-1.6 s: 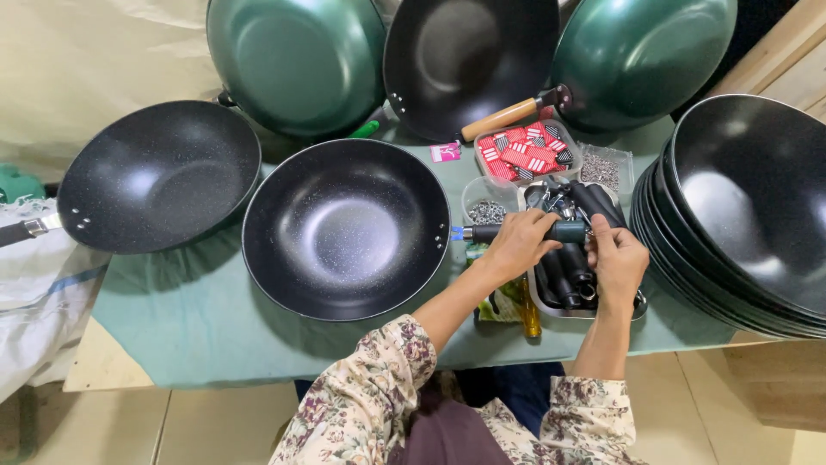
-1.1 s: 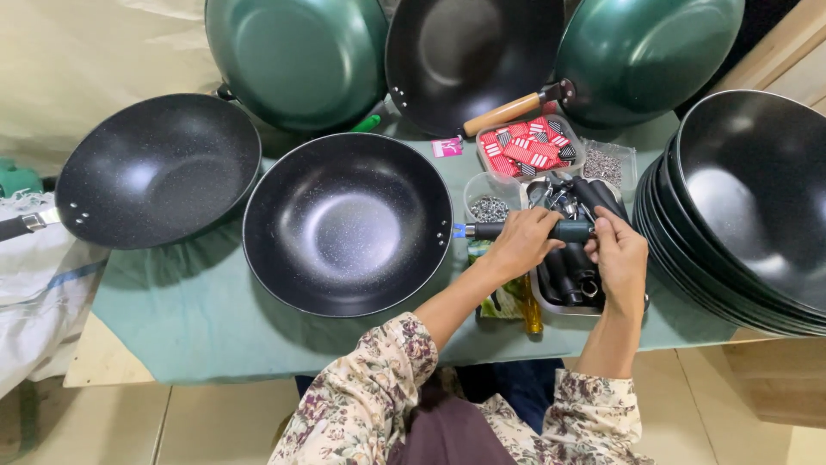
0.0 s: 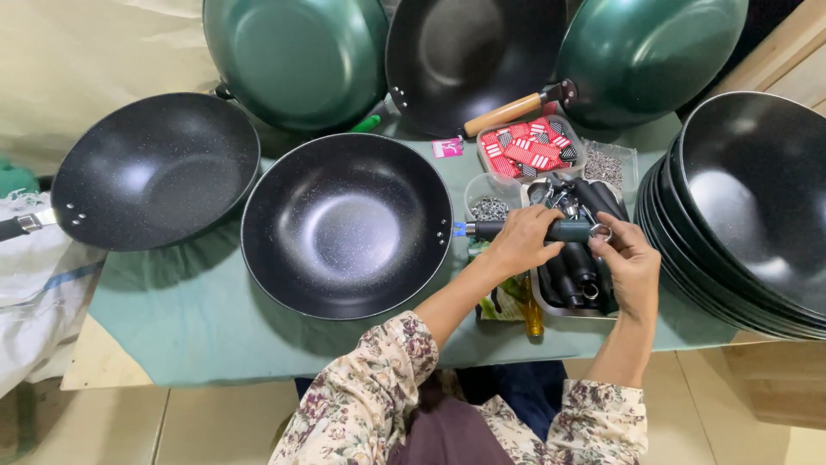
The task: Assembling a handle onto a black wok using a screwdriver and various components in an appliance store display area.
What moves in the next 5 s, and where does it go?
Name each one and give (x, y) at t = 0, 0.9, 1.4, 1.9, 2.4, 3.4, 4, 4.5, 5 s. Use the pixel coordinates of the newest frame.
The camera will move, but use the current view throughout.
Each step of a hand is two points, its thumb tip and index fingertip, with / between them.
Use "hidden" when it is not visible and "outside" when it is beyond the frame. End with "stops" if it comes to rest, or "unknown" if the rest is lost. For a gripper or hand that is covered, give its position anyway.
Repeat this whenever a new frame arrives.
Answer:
right hand: (590, 241)/(601, 216) (597, 228)/(593, 224) (596, 232)/(598, 214) (588, 240)/(602, 212) (594, 230)/(592, 223) (595, 227)/(583, 218) (597, 220)/(593, 206) stops

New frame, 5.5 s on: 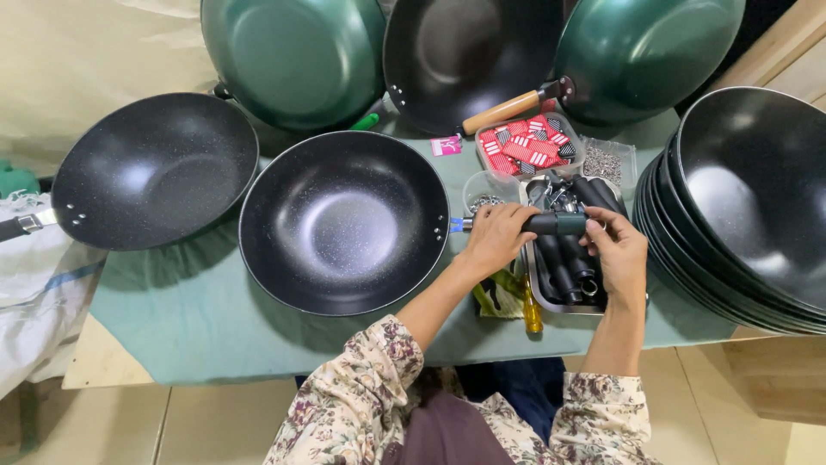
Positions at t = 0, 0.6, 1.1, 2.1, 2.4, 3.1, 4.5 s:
left hand: (535, 236)/(536, 211) (536, 227)/(534, 233) (529, 225)/(534, 231) (551, 226)/(545, 228) (556, 227)/(543, 229) (556, 226)/(545, 228) (553, 221)/(543, 226)

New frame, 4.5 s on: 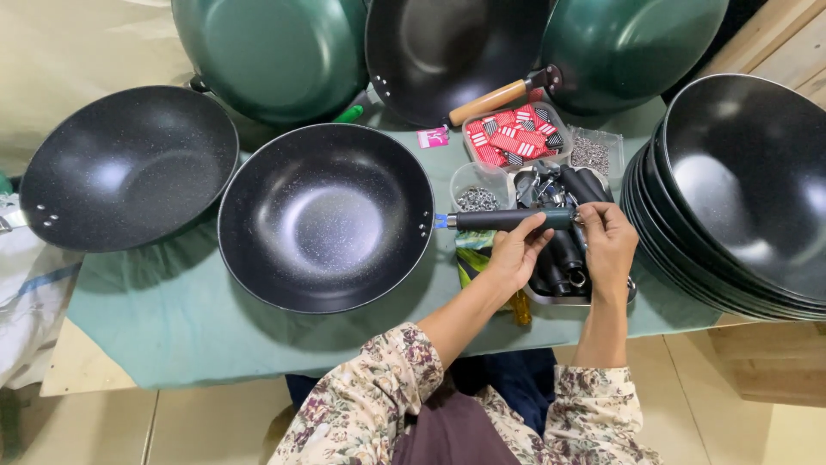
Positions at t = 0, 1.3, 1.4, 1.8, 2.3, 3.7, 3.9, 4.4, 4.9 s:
right hand: (585, 209)/(580, 212) (583, 205)/(577, 205) (584, 206)/(577, 203) (585, 199)/(583, 207) (585, 205)/(582, 202) (577, 195)/(575, 229) (576, 210)/(580, 230) (575, 221)/(578, 217) (572, 225)/(572, 212)

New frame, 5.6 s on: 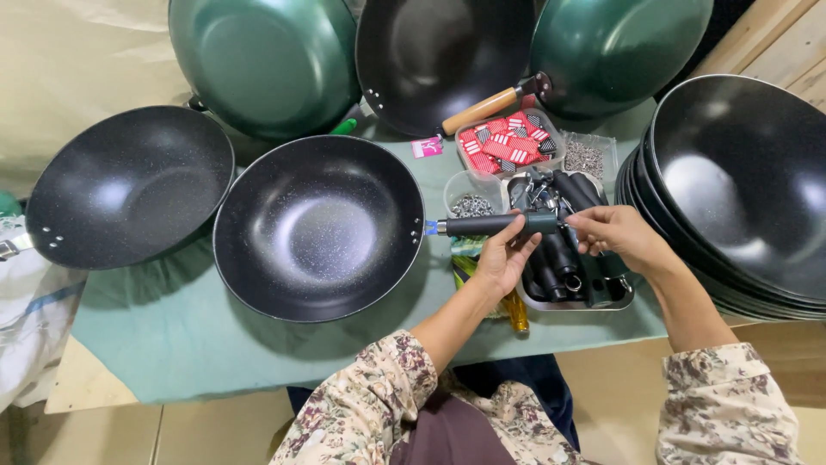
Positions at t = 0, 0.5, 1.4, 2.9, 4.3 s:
right hand: (573, 221)/(574, 223) (578, 227)/(565, 213) (573, 214)/(568, 205) (567, 223)/(564, 210) (564, 209)/(555, 212)

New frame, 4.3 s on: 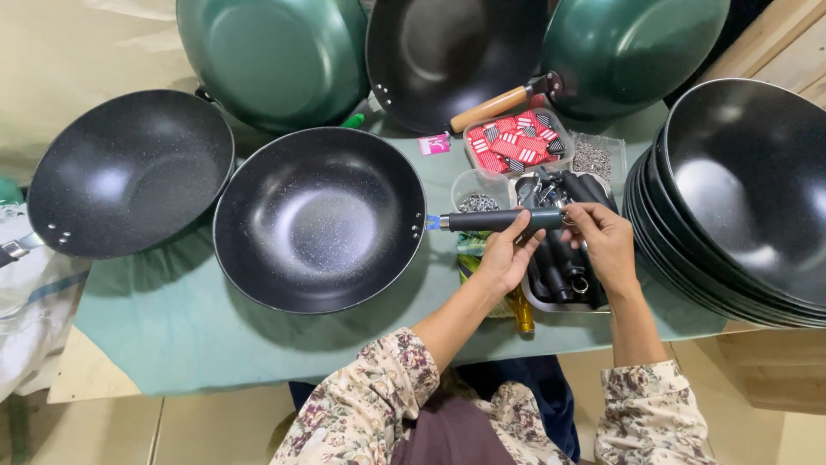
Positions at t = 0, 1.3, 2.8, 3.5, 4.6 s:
left hand: (525, 211)/(525, 208) (540, 220)/(537, 215) (545, 225)/(541, 227) (542, 223)/(536, 227) (541, 217)/(537, 222)
right hand: (573, 207)/(563, 210) (590, 212)/(580, 218) (581, 212)/(572, 208) (579, 227)/(574, 220) (577, 226)/(581, 215)

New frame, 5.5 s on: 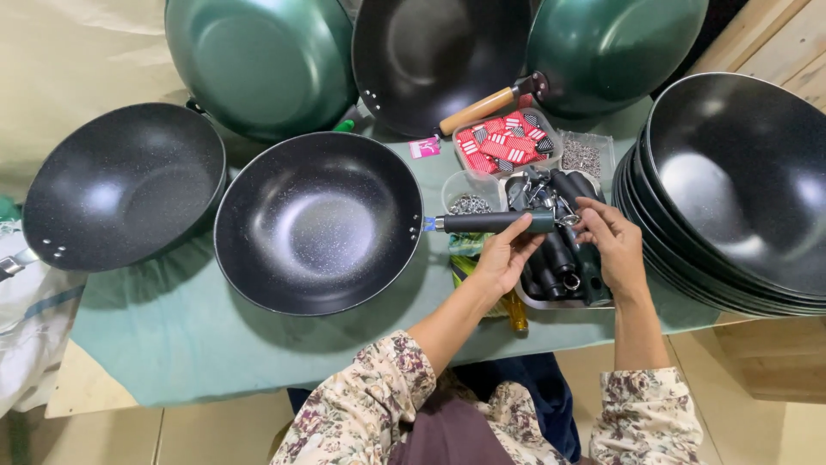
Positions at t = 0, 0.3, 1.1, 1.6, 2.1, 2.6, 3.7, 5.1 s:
right hand: (586, 212)/(579, 199) (572, 224)/(572, 214) (571, 224)/(569, 205) (570, 221)/(568, 207) (568, 221)/(553, 211) (563, 219)/(550, 212) (558, 220)/(553, 221) (552, 229)/(552, 211)

